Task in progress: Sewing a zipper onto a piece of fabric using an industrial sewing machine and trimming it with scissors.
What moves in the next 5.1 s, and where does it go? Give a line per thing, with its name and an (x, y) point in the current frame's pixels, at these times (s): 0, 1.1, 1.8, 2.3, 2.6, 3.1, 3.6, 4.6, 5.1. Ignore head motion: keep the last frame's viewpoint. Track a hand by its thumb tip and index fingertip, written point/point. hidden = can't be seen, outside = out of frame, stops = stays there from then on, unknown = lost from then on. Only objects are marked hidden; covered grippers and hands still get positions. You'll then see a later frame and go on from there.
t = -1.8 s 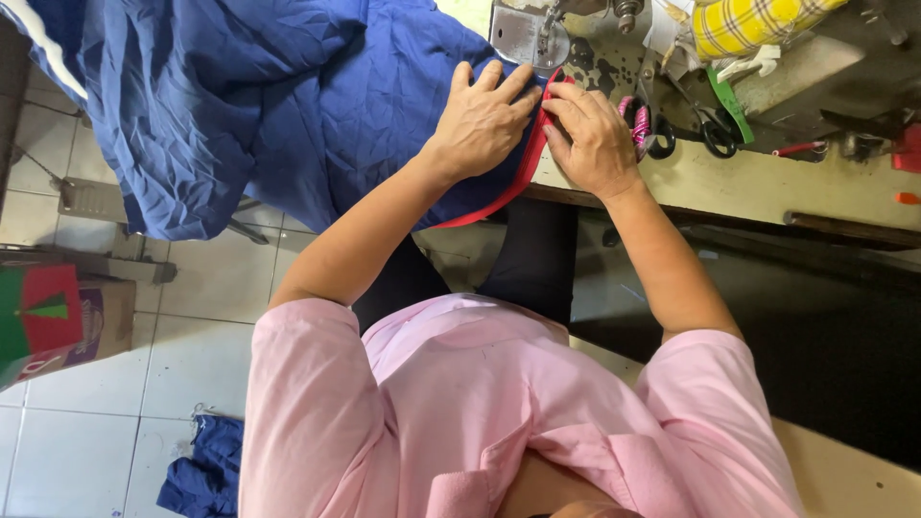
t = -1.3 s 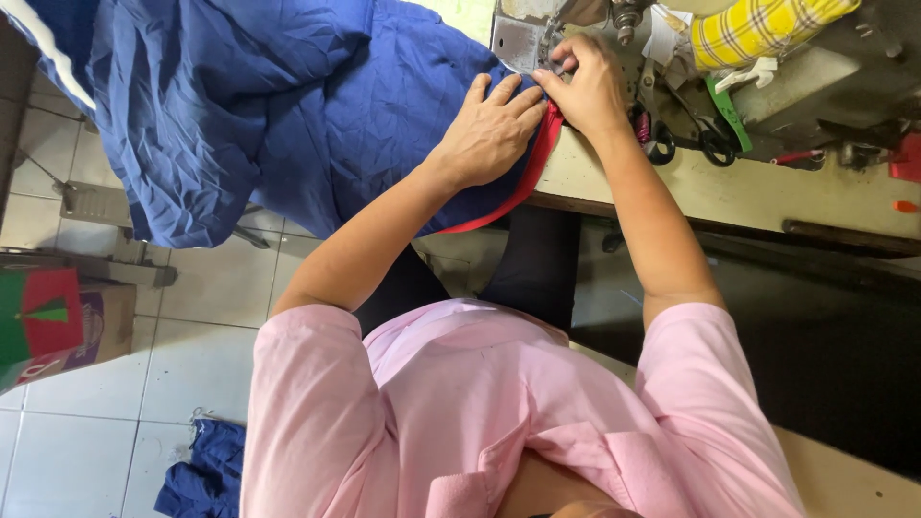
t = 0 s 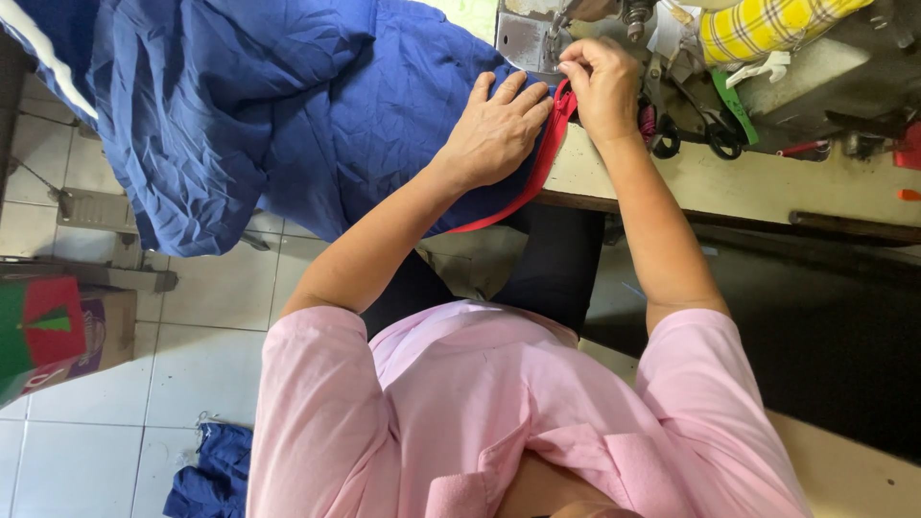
red zipper: (543, 167) (541, 167) (542, 165) (543, 162) (542, 162) (541, 165) (538, 162) (540, 148) (541, 146)
left hand: (536, 119)/(546, 103) (539, 116)/(545, 99) (537, 126)/(539, 125) (536, 124)/(540, 124) (540, 126)/(547, 122) (540, 131)/(550, 120) (534, 123)/(549, 107) (530, 88)/(545, 75) (529, 86)/(545, 72)
right hand: (563, 60)/(562, 59) (549, 124)/(555, 98) (552, 81)/(556, 75) (553, 78)/(562, 63) (550, 75)/(561, 58) (574, 109)/(561, 86) (569, 69)/(571, 31) (557, 68)/(563, 55) (558, 66)/(562, 52)

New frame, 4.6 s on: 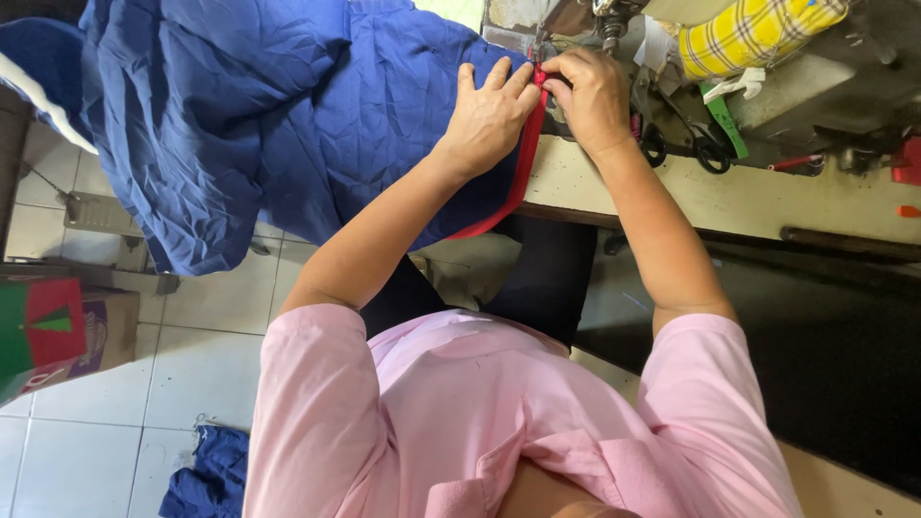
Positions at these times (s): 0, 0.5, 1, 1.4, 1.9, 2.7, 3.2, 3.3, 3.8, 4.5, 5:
left hand: (514, 102)/(530, 89) (513, 100)/(529, 86) (518, 98)/(531, 84) (511, 103)/(530, 86) (507, 100)/(529, 84) (507, 98)/(528, 81) (508, 96)/(529, 79) (508, 96)/(530, 79) (506, 93)/(528, 75) (496, 129)/(512, 121) (508, 108)/(521, 98)
right hand: (542, 82)/(547, 70) (542, 80)/(545, 67) (544, 80)/(544, 65) (547, 45)/(558, 34) (554, 41)/(554, 68) (554, 38)/(555, 60) (556, 44)/(555, 64) (556, 43)/(555, 66) (555, 40)/(554, 60) (545, 101)/(530, 83) (548, 143)/(528, 122)

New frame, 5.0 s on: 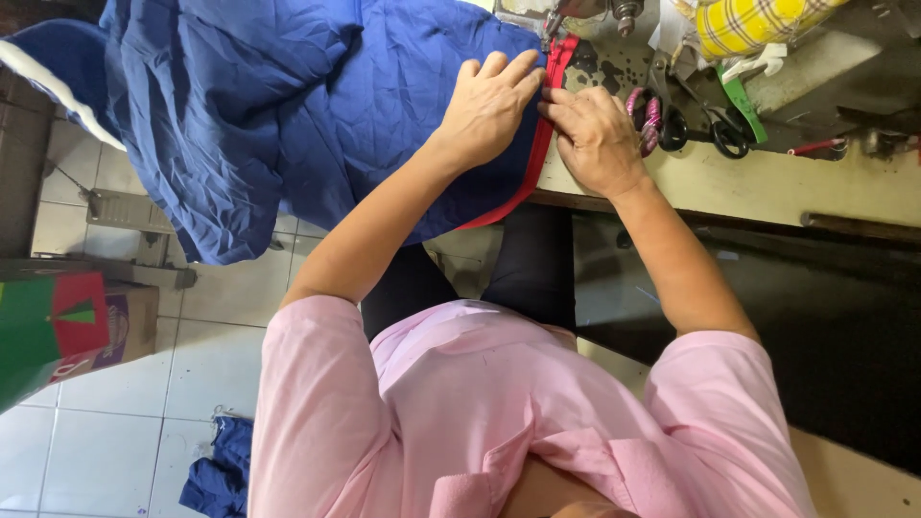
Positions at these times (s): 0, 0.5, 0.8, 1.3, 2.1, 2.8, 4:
left hand: (522, 92)/(535, 82) (521, 93)/(531, 80) (521, 91)/(529, 84) (522, 88)/(532, 75) (525, 81)/(534, 67) (524, 74)/(533, 55) (523, 83)/(535, 58)
right hand: (562, 127)/(542, 106) (561, 129)/(543, 107) (559, 129)/(544, 106) (559, 126)/(545, 101) (564, 119)/(547, 91) (567, 113)/(548, 77) (568, 110)/(547, 75)

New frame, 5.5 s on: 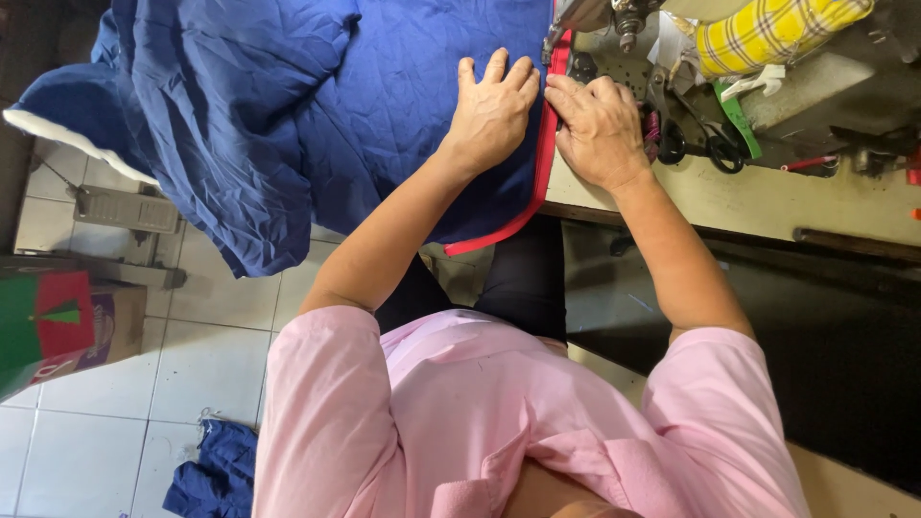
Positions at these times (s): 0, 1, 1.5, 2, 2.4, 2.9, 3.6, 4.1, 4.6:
left hand: (520, 97)/(533, 72) (523, 87)/(537, 58) (522, 104)/(532, 81) (522, 98)/(535, 71) (500, 100)/(511, 84) (385, 122)/(365, 77) (521, 100)/(537, 74) (526, 98)/(535, 69) (530, 95)/(537, 56)
right hand: (566, 123)/(547, 89) (567, 121)/(549, 91) (558, 120)/(544, 100) (568, 123)/(547, 91) (570, 121)/(546, 91) (569, 132)/(543, 116) (561, 136)/(545, 113) (557, 144)/(540, 130) (562, 145)/(542, 126)

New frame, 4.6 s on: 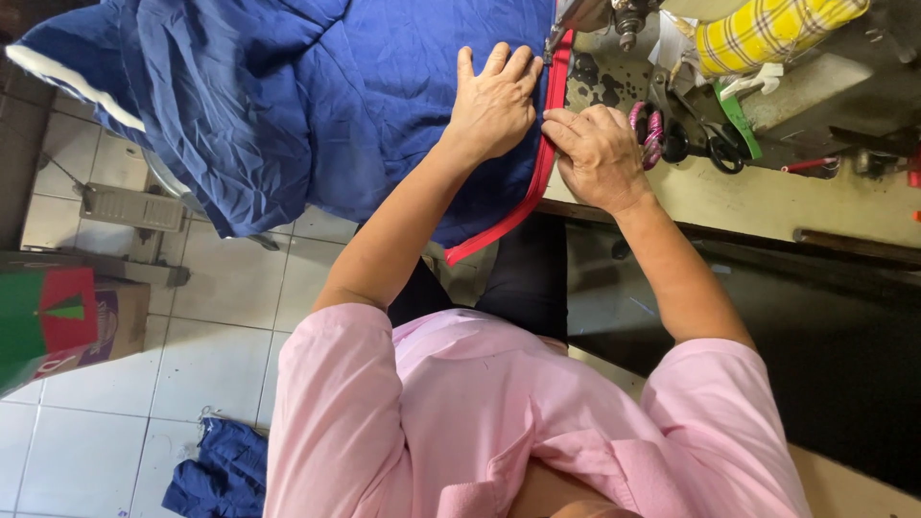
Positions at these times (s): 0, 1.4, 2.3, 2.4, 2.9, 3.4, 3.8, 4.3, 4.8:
blue fabric garment: (334, 104) (343, 100) (344, 101) (344, 100) (347, 103) (343, 94) stops
left hand: (530, 94)/(538, 56) (525, 81)/(540, 50) (522, 83)/(539, 61) (523, 78)/(540, 56) (469, 103)/(462, 77) (450, 69)/(450, 28) (534, 111)/(537, 104) (535, 115)/(532, 95) (537, 110)/(533, 91)
right hand: (561, 143)/(542, 124) (564, 132)/(546, 112) (566, 130)/(547, 106) (565, 126)/(546, 104) (556, 127)/(543, 118) (556, 138)/(540, 127) (558, 142)/(542, 126) (559, 140)/(543, 125) (563, 136)/(546, 118)

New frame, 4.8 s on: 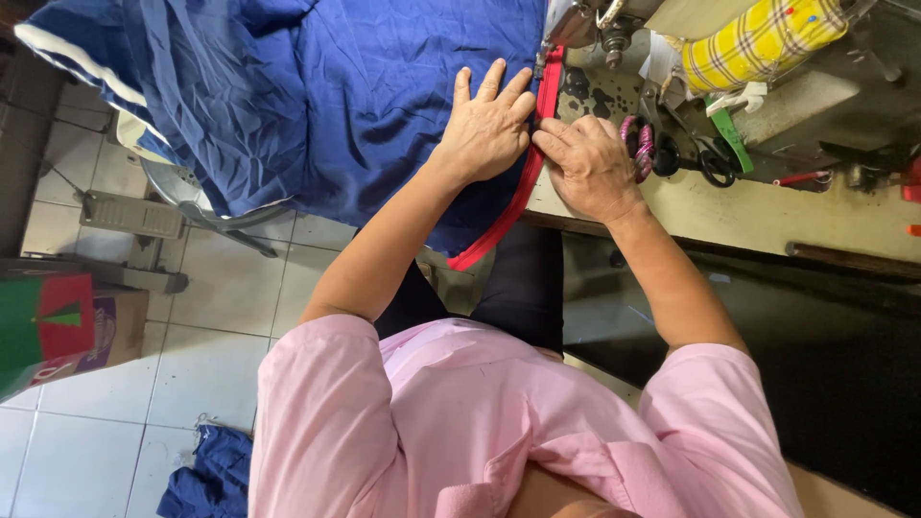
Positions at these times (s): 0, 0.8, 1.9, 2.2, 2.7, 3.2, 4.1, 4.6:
blue fabric garment: (334, 104) (334, 107) (337, 113) (338, 109) (334, 108) (320, 93) (320, 76) (297, 123)
red zipper: (537, 151) (537, 151) (536, 158) (538, 152) (534, 140) (545, 120) (544, 116) (516, 155)
left hand: (526, 124)/(523, 106) (529, 115)/(528, 88) (529, 111)/(531, 68) (529, 108)/(531, 64) (527, 99)/(530, 54) (404, 103)/(375, 46) (363, 68)/(341, 21) (306, 92)/(306, 74)
right hand: (551, 152)/(535, 134) (555, 144)/(537, 125) (555, 165)/(534, 137) (555, 162)/(535, 132) (555, 159)/(529, 124) (568, 31)/(577, 32) (540, 3)/(551, 12) (580, 113)/(571, 113)

